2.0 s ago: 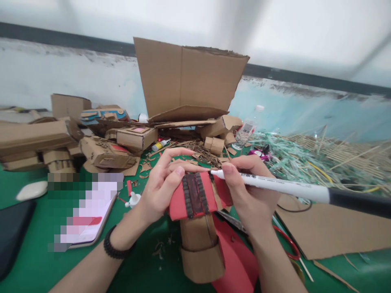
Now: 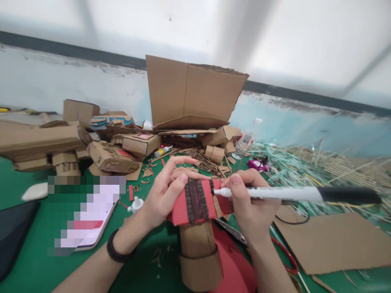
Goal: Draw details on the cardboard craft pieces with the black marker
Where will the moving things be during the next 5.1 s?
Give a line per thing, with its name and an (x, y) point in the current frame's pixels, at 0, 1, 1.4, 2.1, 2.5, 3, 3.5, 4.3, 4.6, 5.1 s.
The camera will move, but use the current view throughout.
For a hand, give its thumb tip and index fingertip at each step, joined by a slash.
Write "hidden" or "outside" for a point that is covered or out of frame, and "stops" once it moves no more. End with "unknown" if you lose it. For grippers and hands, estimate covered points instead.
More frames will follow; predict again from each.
white marker with black cap: (287, 193) (291, 193) (288, 189) (291, 189) (290, 190) (286, 188) (285, 187) (283, 186) stops
right hand: (229, 175)/(228, 191) (232, 175)/(231, 190) (234, 175)/(231, 192) (237, 174)/(233, 190) (235, 174)/(233, 190) (235, 174)/(232, 190) (233, 175)/(232, 192) (231, 178)/(236, 200) (229, 177)/(231, 197) (228, 178)/(230, 197)

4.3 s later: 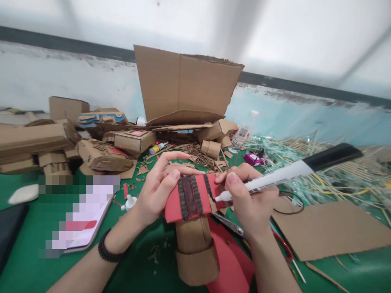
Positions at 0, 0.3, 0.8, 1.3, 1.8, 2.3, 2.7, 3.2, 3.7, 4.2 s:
white marker with black cap: (276, 177) (275, 178) (274, 179) (273, 177) (267, 175) (288, 186) (285, 174) (276, 171) stops
red and brown cardboard craft piece: (192, 216) (192, 216) (192, 216) (192, 215) (195, 214) (196, 202) (201, 203) stops
left hand: (183, 168)/(188, 161) (182, 167)/(188, 161) (182, 167)/(188, 160) (181, 169)/(188, 160) (181, 168)/(187, 160) (178, 160)/(181, 157) (208, 199)/(210, 177) (206, 194)/(212, 181) (205, 194)/(210, 175) (205, 193)/(208, 174)
right hand: (225, 172)/(229, 194) (222, 171)/(225, 191) (221, 172)/(224, 192) (223, 173)/(226, 191) (216, 177)/(224, 196) (236, 169)/(225, 169) (239, 159)/(236, 174) (227, 163)/(230, 184) (226, 163)/(229, 183) (226, 162)/(228, 181)

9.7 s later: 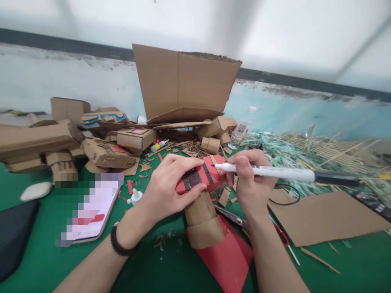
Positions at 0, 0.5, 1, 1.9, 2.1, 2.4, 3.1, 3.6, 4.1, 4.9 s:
white marker with black cap: (280, 173) (261, 175) (281, 178) (275, 173) (276, 171) (274, 172) (277, 170) (275, 169) (275, 169) (292, 177)
red and brown cardboard craft piece: (199, 194) (195, 201) (197, 204) (199, 203) (199, 202) (199, 202) (202, 200) (204, 200) (204, 199) (208, 197)
left hand: (205, 184)/(204, 164) (203, 196)/(201, 162) (192, 188)/(199, 155) (195, 186)/(199, 157) (194, 185)/(199, 157) (194, 184)/(199, 157) (193, 183)/(199, 156) (193, 182)/(198, 156) (192, 181)/(197, 155) (199, 190)/(212, 173)
right hand: (237, 155)/(231, 165) (241, 153)/(243, 138) (234, 157)/(239, 168) (230, 153)/(233, 173) (234, 151)/(236, 172) (231, 153)/(233, 173) (235, 154)/(237, 173) (234, 156)/(238, 173) (230, 159)/(236, 177) (243, 157)/(237, 158)

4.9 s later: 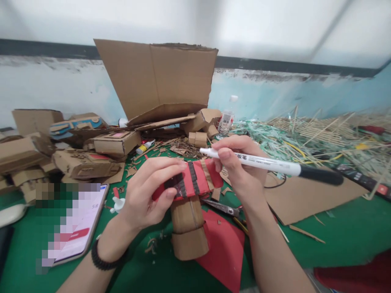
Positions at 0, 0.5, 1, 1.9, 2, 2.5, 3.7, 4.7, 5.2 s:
white marker with black cap: (264, 164) (250, 153) (242, 155) (245, 156) (237, 155) (251, 163) (248, 161) (247, 161) (242, 159)
red and brown cardboard craft piece: (186, 197) (185, 194) (182, 189) (182, 189) (182, 190) (179, 196) (180, 195) (179, 195) (178, 199)
left hand: (176, 191)/(188, 170) (190, 200)/(192, 180) (183, 187)/(188, 174) (183, 185)/(188, 173) (182, 184)/(188, 173) (186, 184)/(189, 179) (186, 185)/(189, 178) (185, 183)/(189, 177) (185, 185)/(190, 182)
right hand: (216, 150)/(213, 152) (220, 143)/(228, 158) (208, 147)/(218, 161) (213, 148)/(217, 160) (215, 147)/(214, 139) (203, 154)/(210, 171) (205, 156)/(210, 174) (204, 157)/(211, 176) (201, 144)/(205, 162)

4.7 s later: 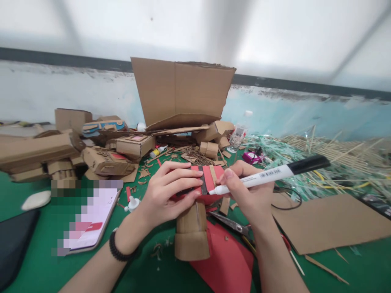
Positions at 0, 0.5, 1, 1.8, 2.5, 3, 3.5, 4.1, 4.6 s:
right hand: (221, 168)/(225, 187) (218, 155)/(219, 172) (221, 159)/(222, 178) (220, 159)/(221, 176) (224, 163)/(224, 179) (224, 162)/(224, 180) (223, 163)/(225, 180) (221, 167)/(225, 187) (225, 165)/(228, 182)

